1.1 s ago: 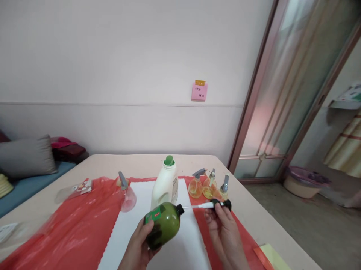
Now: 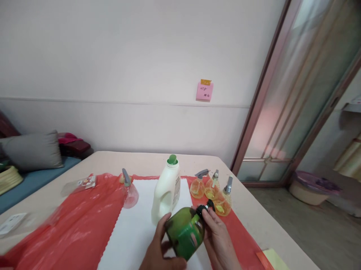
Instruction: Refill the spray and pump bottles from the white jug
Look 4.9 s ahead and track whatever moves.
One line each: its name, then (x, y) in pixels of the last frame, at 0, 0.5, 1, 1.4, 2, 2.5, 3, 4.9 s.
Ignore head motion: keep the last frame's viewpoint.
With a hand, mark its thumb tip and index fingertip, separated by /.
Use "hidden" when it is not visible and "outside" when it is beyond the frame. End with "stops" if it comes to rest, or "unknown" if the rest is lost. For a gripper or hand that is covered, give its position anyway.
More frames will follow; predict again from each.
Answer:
green pump bottle: (185, 233) (183, 234) (151, 218) (136, 216) (117, 214) stops
black pump head with tube: (204, 208) (203, 209) (154, 197) (137, 196) (111, 195) stops
ribbed yellow spray bottle: (223, 204) (223, 204) (223, 204) (223, 204) (223, 204) (223, 204) (200, 217) (149, 208)
gray and green spray head: (228, 186) (228, 186) (228, 186) (228, 186) (228, 186) (228, 186) (222, 193) (239, 207)
left hand: (183, 254)/(174, 216) (171, 234)/(175, 220) (156, 226)/(146, 206) unknown
right hand: (202, 208)/(200, 206) (201, 209)/(197, 205) (169, 226)/(173, 208) (186, 216)/(187, 210) (206, 210)/(206, 208) (223, 191)/(230, 190) (218, 197)/(214, 195) (235, 204)/(235, 202)

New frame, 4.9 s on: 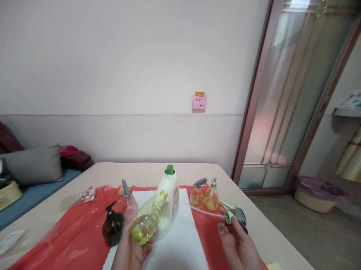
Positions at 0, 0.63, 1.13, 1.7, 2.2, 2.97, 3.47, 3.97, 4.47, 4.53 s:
ribbed yellow spray bottle: (148, 221) (156, 179) (158, 176) (163, 162) (165, 159) (157, 198) (152, 227) (164, 234) (171, 239) (171, 240)
gray and green spray head: (236, 216) (230, 219) (236, 220) (234, 220) (235, 220) (228, 215) (222, 214) (215, 215) (203, 221) (203, 221)
left hand: (138, 217)/(146, 214) (149, 175)/(148, 175) (154, 168)/(147, 168) (167, 153)/(154, 148) (168, 151)/(156, 150) unknown
right hand: (231, 213)/(231, 211) (227, 218)/(224, 216) (232, 218)/(227, 216) (231, 218)/(225, 216) (231, 217)/(225, 216) (224, 215)/(223, 212) (219, 219)/(219, 214) (209, 222)/(209, 215) (199, 227)/(195, 218) (198, 227)/(195, 218)

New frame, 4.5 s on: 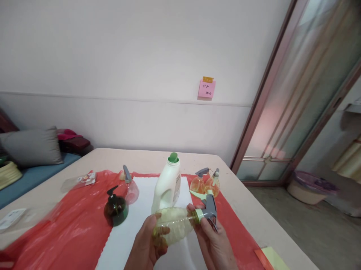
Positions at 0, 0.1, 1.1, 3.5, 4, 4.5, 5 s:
ribbed yellow spray bottle: (174, 225) (173, 226) (184, 223) (92, 218) (94, 216) stops
gray and green spray head: (208, 209) (208, 209) (215, 206) (77, 203) (81, 198) stops
ribbed yellow spray bottle: (213, 186) (213, 186) (213, 186) (213, 186) (213, 186) (213, 186) (214, 199)
gray and green spray head: (216, 173) (216, 173) (216, 173) (216, 173) (216, 173) (216, 173) (225, 180)
left hand: (155, 214)/(160, 214) (155, 213)/(160, 213) (176, 243)/(166, 213) (96, 204)/(94, 205) (91, 207)/(67, 208) (139, 208)/(121, 192) (151, 213)/(146, 197)
right hand: (204, 216)/(200, 206) (204, 216)/(199, 206) (209, 208)/(207, 206) (200, 211)/(197, 208) (223, 201)/(221, 201) (224, 185)/(224, 185) (219, 180)/(221, 184)

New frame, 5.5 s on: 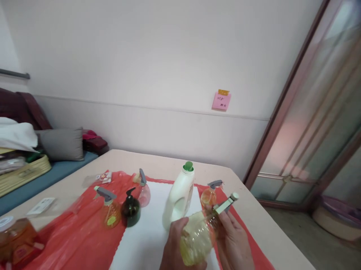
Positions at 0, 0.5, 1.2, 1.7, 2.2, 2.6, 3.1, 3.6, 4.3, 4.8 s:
ribbed yellow spray bottle: (197, 236) (202, 243) (170, 208) (174, 173) (178, 162) (187, 155) (176, 161) (172, 224) (180, 231) (190, 238)
gray and green spray head: (226, 204) (232, 210) (267, 218) (263, 215) (264, 215) (268, 216) (269, 217) (259, 218) (222, 223) (224, 217)
left hand: (200, 254)/(187, 221) (206, 263)/(186, 228) (171, 204)/(165, 198) (179, 168)/(169, 167) (188, 161)/(174, 151) (198, 150)/(185, 140) (182, 159)/(168, 152) (169, 222)/(168, 220) (174, 224)/(173, 223) (194, 250)/(178, 226)
right hand: (216, 209)/(211, 206) (224, 213)/(215, 210) (256, 213)/(252, 211) (253, 214)/(245, 211) (256, 216)/(247, 211) (262, 217)/(251, 213) (262, 218)/(252, 215) (247, 213)/(246, 214) (210, 221)/(205, 216) (214, 218)/(205, 217)

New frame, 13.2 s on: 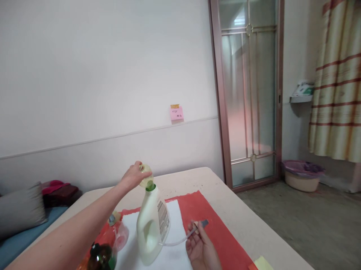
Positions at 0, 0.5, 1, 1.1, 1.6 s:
smooth yellow spray bottle: (145, 176) (136, 231) (154, 264) (155, 267) (160, 269)
gray and pink spray head: (200, 225) (201, 226) (197, 223) (198, 223) (192, 223)
left hand: (151, 171)/(143, 165) (132, 235)/(122, 236) outside/(149, 252) outside/(148, 251) outside/(152, 252)
right hand: (197, 219)/(193, 222) (198, 221)/(196, 223) (194, 221)/(195, 221) (193, 220)/(195, 220) (183, 229)/(184, 226)

